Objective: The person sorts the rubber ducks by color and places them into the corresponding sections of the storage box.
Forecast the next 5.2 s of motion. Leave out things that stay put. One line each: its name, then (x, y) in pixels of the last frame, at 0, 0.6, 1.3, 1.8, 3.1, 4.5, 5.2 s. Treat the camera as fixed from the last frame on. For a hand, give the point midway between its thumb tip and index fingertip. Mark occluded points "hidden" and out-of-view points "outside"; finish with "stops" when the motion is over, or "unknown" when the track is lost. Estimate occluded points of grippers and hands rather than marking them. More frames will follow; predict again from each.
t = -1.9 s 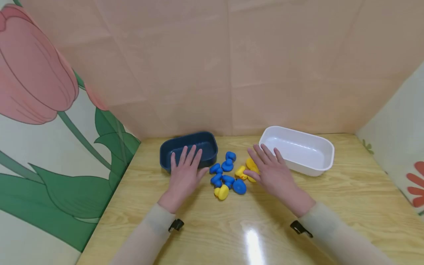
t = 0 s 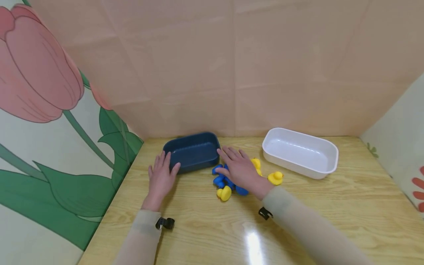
dark blue storage bin: (192, 152) (192, 152) (197, 148) (205, 146) (215, 144) stops
left hand: (182, 158) (177, 160) (181, 154) (189, 150) (198, 146) stops
right hand: (226, 161) (225, 163) (229, 160) (236, 159) (250, 159) (252, 162) (252, 155)

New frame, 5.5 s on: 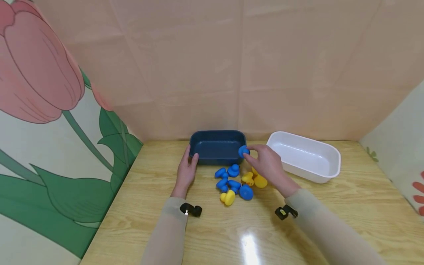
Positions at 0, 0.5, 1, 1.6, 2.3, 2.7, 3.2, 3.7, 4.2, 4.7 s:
blue rubber duck: (244, 152) (238, 148) (235, 146) (226, 156) stops
right hand: (253, 152) (247, 148) (244, 146) (244, 146) (246, 157) (249, 170) (252, 188) (254, 192) stops

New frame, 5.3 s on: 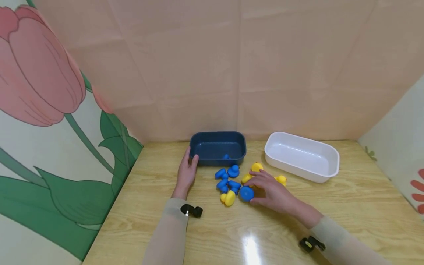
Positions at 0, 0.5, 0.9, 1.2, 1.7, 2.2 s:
blue rubber duck: (247, 194) (246, 171) (244, 157) (241, 147) (237, 142) (232, 145)
right hand: (255, 194) (255, 173) (253, 158) (250, 148) (246, 142) (248, 142)

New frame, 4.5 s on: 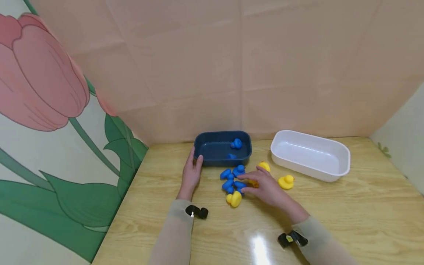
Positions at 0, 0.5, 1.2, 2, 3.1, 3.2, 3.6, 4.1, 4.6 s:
blue rubber duck: (240, 186) (240, 187) (241, 187) (240, 185) (243, 150) (242, 149) (240, 145) (238, 145) (241, 153)
right hand: (247, 184) (247, 186) (249, 185) (250, 183) (253, 149) (252, 148) (250, 143) (249, 142) (250, 146)

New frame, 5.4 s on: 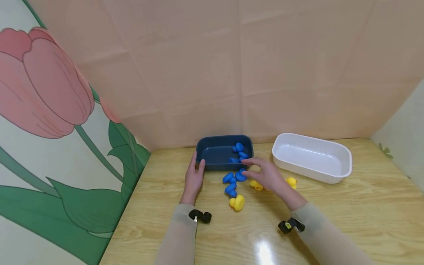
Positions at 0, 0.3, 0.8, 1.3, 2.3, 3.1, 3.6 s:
blue rubber duck: (241, 175) (241, 175) (241, 175) (242, 178) (242, 175) (241, 153) (241, 150)
right hand: (250, 167) (250, 171) (250, 173) (250, 175) (252, 172) (250, 151) (250, 147)

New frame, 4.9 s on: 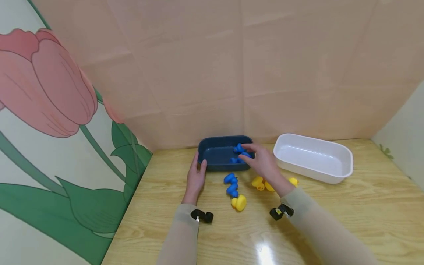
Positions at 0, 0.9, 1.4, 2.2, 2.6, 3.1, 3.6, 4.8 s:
blue rubber duck: (233, 191) (233, 191) (233, 191) (232, 190) (232, 191) (232, 192) (230, 183) (236, 152)
right hand: (249, 151) (242, 173) (238, 184) (238, 188) (237, 188) (238, 190) (238, 181) (244, 149)

